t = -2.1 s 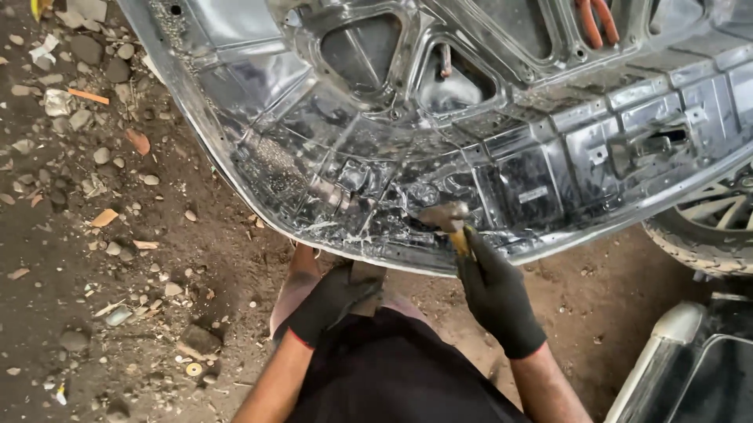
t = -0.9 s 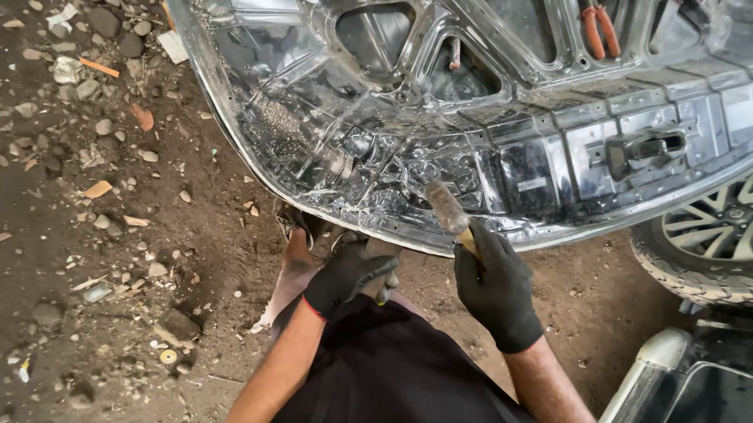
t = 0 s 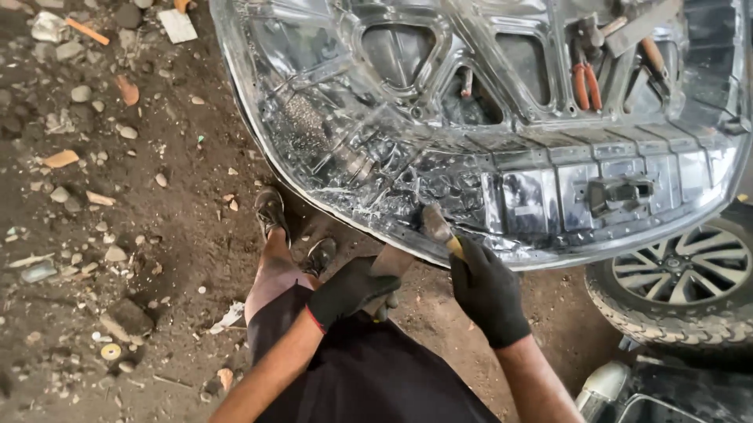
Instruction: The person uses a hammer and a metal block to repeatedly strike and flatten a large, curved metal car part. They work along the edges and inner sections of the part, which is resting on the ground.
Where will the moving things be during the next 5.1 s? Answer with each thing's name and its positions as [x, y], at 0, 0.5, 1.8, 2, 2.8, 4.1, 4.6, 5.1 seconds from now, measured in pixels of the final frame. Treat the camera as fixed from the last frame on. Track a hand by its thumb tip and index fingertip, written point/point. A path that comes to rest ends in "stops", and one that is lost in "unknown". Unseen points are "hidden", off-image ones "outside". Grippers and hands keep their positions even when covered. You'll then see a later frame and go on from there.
ball-peen hammer with yellow handle: [452, 244] [459, 237] [479, 253] [435, 227] [484, 261] [489, 274] [506, 270] [500, 270]
flat rectangular metal block: [386, 275] [379, 271] [375, 258] [373, 265] [363, 262] [360, 249] hidden hidden
left hand: [398, 278]/[399, 281] [391, 275]/[389, 287] [388, 259]/[387, 264] [387, 263]/[383, 270] [372, 258]/[377, 263] [395, 264]/[400, 276] unknown
right hand: [454, 258]/[459, 235] [455, 251]/[468, 217] [470, 264]/[484, 233] [443, 247]/[452, 219] [479, 272]/[485, 258] [487, 280]/[481, 278] [500, 275]/[491, 271] [495, 277]/[491, 269]

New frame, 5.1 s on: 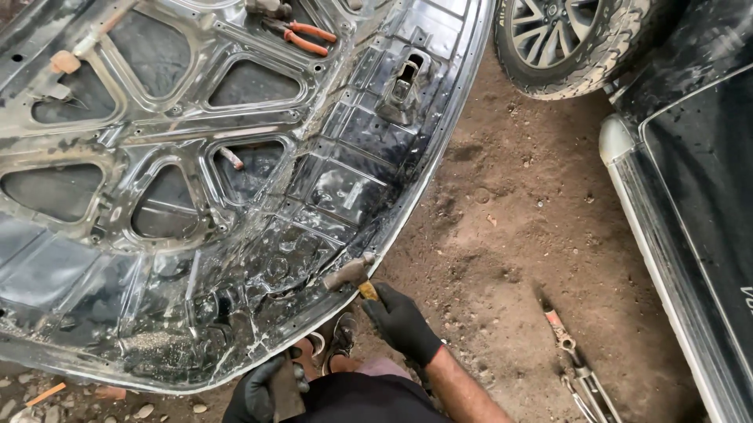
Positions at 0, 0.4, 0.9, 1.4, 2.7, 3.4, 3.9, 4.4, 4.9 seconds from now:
ball-peen hammer with yellow handle: [367, 290] [365, 288] [364, 285] [370, 285] [363, 272] stops
flat rectangular metal block: hidden hidden [285, 382] [283, 381] [285, 365] [284, 360] [290, 361] [286, 359] [282, 360]
right hand: [366, 303]/[364, 295] [364, 303]/[361, 295] [362, 298]/[360, 295] [365, 296]/[364, 293] [353, 279]/[357, 281] stops

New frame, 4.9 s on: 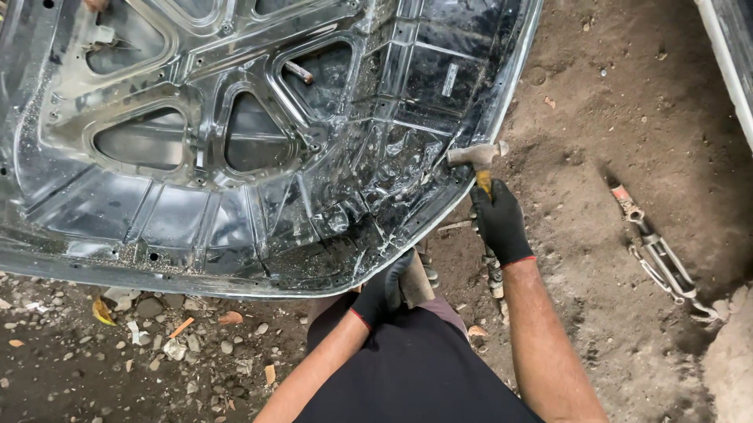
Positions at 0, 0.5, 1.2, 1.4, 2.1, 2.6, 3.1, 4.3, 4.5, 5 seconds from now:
ball-peen hammer with yellow handle: [484, 181] [486, 184] [486, 183] [483, 182] [487, 179] [487, 148] [498, 153] [507, 152] stops
flat rectangular metal block: [413, 280] [412, 284] [437, 282] [440, 279] [438, 278] [448, 290] [441, 269] [456, 267] stops
left hand: [408, 253]/[420, 251] [412, 265]/[422, 262] [437, 261]/[445, 260] [438, 253]/[447, 253] [441, 259]/[444, 250] [454, 274]/[462, 270] [457, 277]/[454, 267] [444, 264]/[421, 255] [439, 263]/[427, 256] [442, 254]/[442, 245]
right hand: [474, 190]/[476, 194] [475, 194]/[478, 199] [486, 200]/[488, 202] [482, 201]/[486, 203] [491, 199]/[490, 199] [496, 166]/[494, 143] [507, 174]/[505, 147] [467, 261]/[453, 258] [457, 261]/[449, 259] [458, 263]/[449, 265]

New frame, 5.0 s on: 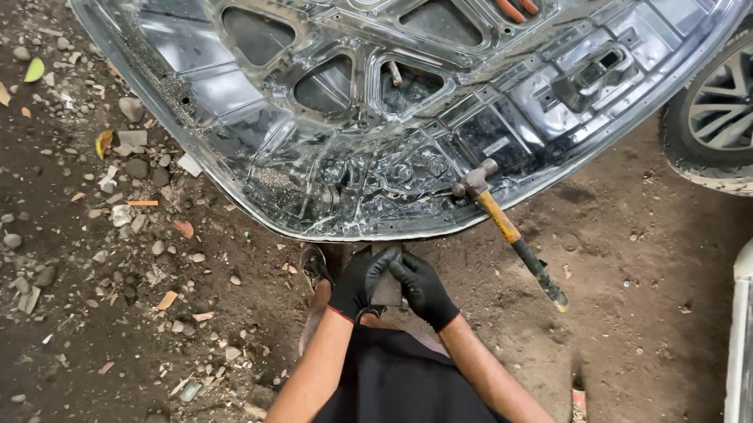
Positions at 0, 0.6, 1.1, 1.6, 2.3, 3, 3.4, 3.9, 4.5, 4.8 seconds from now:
ball-peen hammer with yellow handle: [501, 221] [501, 221] [496, 214] [512, 207] [467, 209] [459, 211] [468, 213] [471, 210] [477, 218] [458, 218]
flat rectangular metal block: [387, 277] [394, 275] [432, 277] [453, 272] [447, 277] [446, 272] [449, 284] [441, 283] [452, 293] [448, 284]
left hand: [388, 257]/[395, 254] [398, 257]/[411, 263] [444, 263]/[452, 272] [459, 259]/[462, 257] [451, 260]/[453, 257] [423, 270]/[426, 267] [417, 260]/[421, 258] [449, 263]/[453, 262] [453, 272]/[458, 268] [455, 276]/[457, 268]
right hand: [393, 264]/[386, 264] [441, 247]/[445, 240] [493, 232]/[512, 210] [524, 221]/[514, 216] [482, 223]/[475, 209] [479, 224]/[468, 204] [485, 224]/[473, 204] [489, 228]/[475, 206] [494, 229]/[481, 205] [482, 225]/[468, 202]

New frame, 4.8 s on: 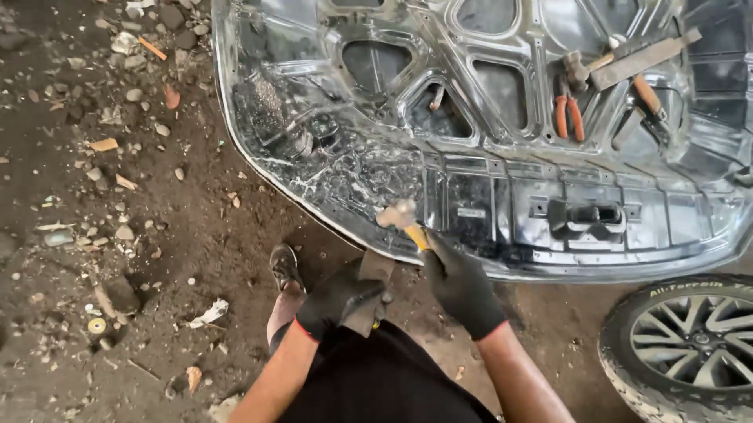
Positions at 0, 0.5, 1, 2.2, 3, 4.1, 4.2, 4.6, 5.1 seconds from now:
ball-peen hammer with yellow handle: [416, 237] [429, 239] [448, 233] [426, 235] [455, 213] [441, 268] [449, 279] [448, 337] [414, 322]
flat rectangular metal block: [368, 293] [366, 298] [357, 307] [371, 293] [375, 291] [374, 298] [379, 292] [401, 301] [416, 301]
left hand: [379, 289]/[386, 285] [378, 293]/[385, 284] [376, 288]/[380, 288] [386, 285]/[388, 267] [387, 284]/[394, 277] [386, 288]/[395, 285] [386, 291]/[398, 291] [413, 306]/[415, 305] [430, 307]/[421, 315]
right hand: [433, 257]/[435, 228] [446, 256]/[449, 228] [456, 258]/[461, 225] [441, 257]/[445, 226] [457, 242]/[465, 212] [447, 289]/[447, 271] [452, 303]/[448, 302] [443, 354]/[432, 346] [417, 327]/[414, 353]

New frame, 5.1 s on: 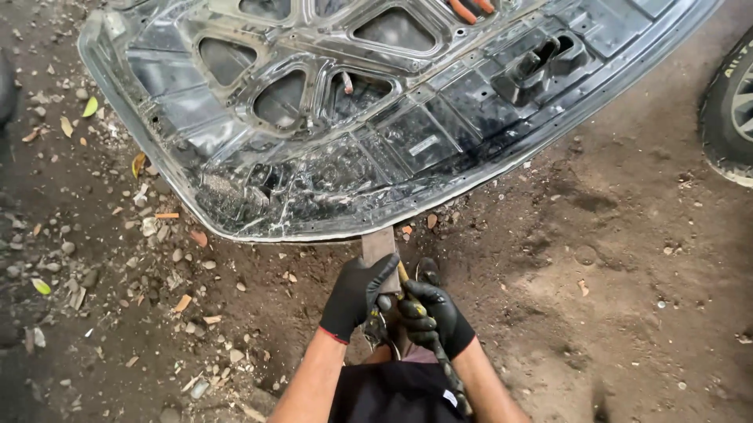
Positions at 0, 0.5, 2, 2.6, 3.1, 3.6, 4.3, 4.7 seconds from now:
ball-peen hammer with yellow handle: [406, 280] [407, 285] [312, 244] [229, 228] [160, 188] [158, 180] [184, 206] [196, 200]
flat rectangular metal block: [381, 258] [380, 264] [232, 266] [192, 243] [177, 235] stops
left hand: [393, 257]/[395, 268] [393, 262]/[395, 277] [226, 273]/[244, 259] [190, 244]/[209, 235] [175, 236]/[193, 231] [176, 233]/[192, 229] [173, 236]/[190, 232] [177, 238]/[188, 240]
right hand: [412, 282]/[420, 304] [415, 291]/[423, 313] [309, 265]/[314, 262] [218, 243]/[231, 242] [157, 211]/[163, 183] [155, 204]/[154, 175] [183, 231]/[189, 201] [190, 226]/[201, 201]

